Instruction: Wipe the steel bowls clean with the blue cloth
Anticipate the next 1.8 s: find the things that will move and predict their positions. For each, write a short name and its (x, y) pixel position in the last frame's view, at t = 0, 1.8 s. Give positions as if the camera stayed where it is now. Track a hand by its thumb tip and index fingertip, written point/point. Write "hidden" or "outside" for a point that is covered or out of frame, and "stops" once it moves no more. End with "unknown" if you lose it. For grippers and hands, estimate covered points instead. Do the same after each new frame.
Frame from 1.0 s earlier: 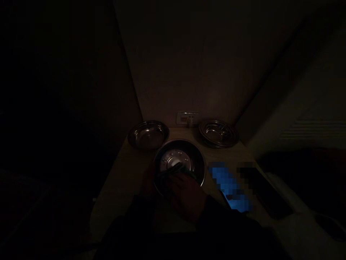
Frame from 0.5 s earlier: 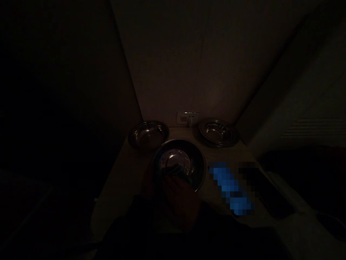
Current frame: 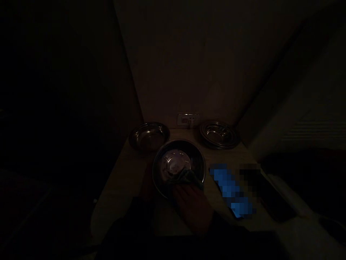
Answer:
blue cloth: (185, 180) (170, 170)
right hand: (179, 195)/(171, 187) (153, 197)/(157, 174)

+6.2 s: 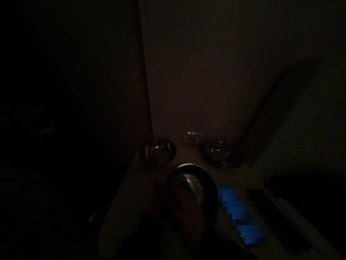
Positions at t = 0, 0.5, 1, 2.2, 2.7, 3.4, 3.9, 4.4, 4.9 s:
large steel bowl: hidden (189, 195) (185, 198) hidden (185, 206) (184, 202) (183, 203) (181, 203) (183, 209)
blue cloth: (181, 187) (188, 183) hidden (162, 218) (161, 220) (187, 219) (187, 219) (197, 208) (196, 221)
right hand: (170, 201)/(163, 188) (194, 177)/(187, 167) unknown

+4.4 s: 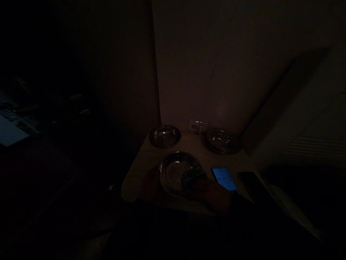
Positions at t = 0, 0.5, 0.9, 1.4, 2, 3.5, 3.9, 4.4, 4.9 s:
large steel bowl: (181, 175) (182, 179) (184, 182) (183, 178) (181, 182) (184, 186) (182, 186) (181, 185) (184, 185)
blue cloth: (192, 179) (191, 187) (193, 190) (185, 190) (191, 189) (193, 187) (172, 173) (169, 187) (198, 181)
left hand: (160, 168)/(163, 165) (163, 164)/(166, 163) (167, 161)/(170, 162) (164, 169)/(167, 166) (165, 163)/(168, 162) (163, 170)/(166, 168) (161, 171)/(165, 167) (159, 172)/(163, 169) (167, 172)/(164, 164)
right hand: (190, 198)/(179, 194) (183, 208)/(171, 200) (188, 208)/(177, 202) (182, 201)/(171, 194) (182, 208)/(172, 201) (192, 200)/(188, 205) (172, 175)/(168, 172) (167, 185)/(162, 183) (203, 163)/(195, 165)

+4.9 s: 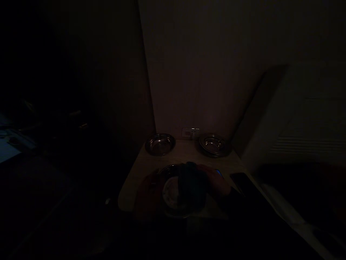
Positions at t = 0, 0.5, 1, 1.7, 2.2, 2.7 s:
large steel bowl: (180, 190) (178, 187) (176, 187) (178, 192) (179, 197) (176, 182)
blue cloth: (191, 184) (205, 212) (224, 233) (228, 210) (224, 202) (216, 186)
left hand: (163, 178)/(159, 171) (194, 198)/(192, 190) (176, 213)/(182, 203) unknown
right hand: (194, 167)/(189, 170) (216, 198)/(209, 194) (234, 223)/(226, 203) (235, 209)/(227, 199) (232, 205)/(228, 194) (223, 179)/(219, 175)

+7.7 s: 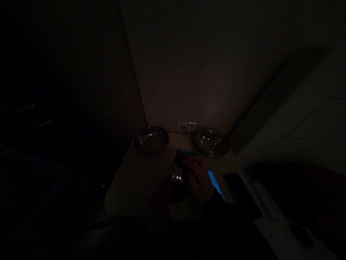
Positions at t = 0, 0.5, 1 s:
blue cloth: (185, 159) (185, 174) (183, 157)
right hand: (188, 172)/(179, 161) (184, 190)/(176, 175) (183, 172)/(174, 162)

